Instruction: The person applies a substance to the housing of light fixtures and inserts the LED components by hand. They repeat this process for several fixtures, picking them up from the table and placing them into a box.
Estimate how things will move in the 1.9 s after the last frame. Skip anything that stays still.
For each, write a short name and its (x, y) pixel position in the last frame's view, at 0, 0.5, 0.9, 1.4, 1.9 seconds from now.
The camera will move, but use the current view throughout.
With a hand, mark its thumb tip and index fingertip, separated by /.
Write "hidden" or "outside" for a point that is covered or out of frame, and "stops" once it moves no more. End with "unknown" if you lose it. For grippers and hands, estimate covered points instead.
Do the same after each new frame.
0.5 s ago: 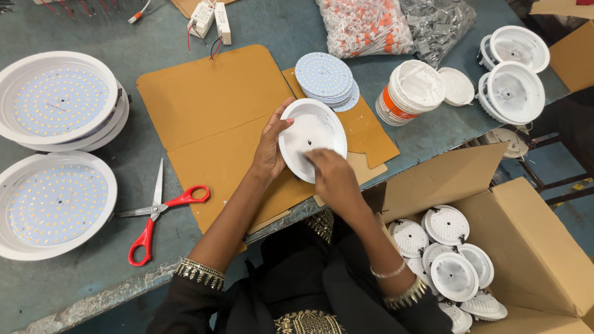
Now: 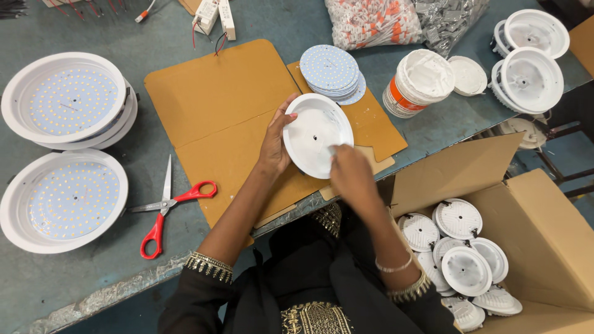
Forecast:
white rectangular paste spreader: hidden (331, 124) (375, 122) stops
left hand: (294, 115)/(297, 96) (294, 118)/(298, 100) (291, 112)/(289, 100) (285, 79)/(279, 69) (373, 89)/(348, 29)
right hand: (334, 157)/(330, 148) (334, 130)/(327, 120) (374, 126)/(375, 119) (382, 126)/(378, 119) (382, 126)/(379, 117)

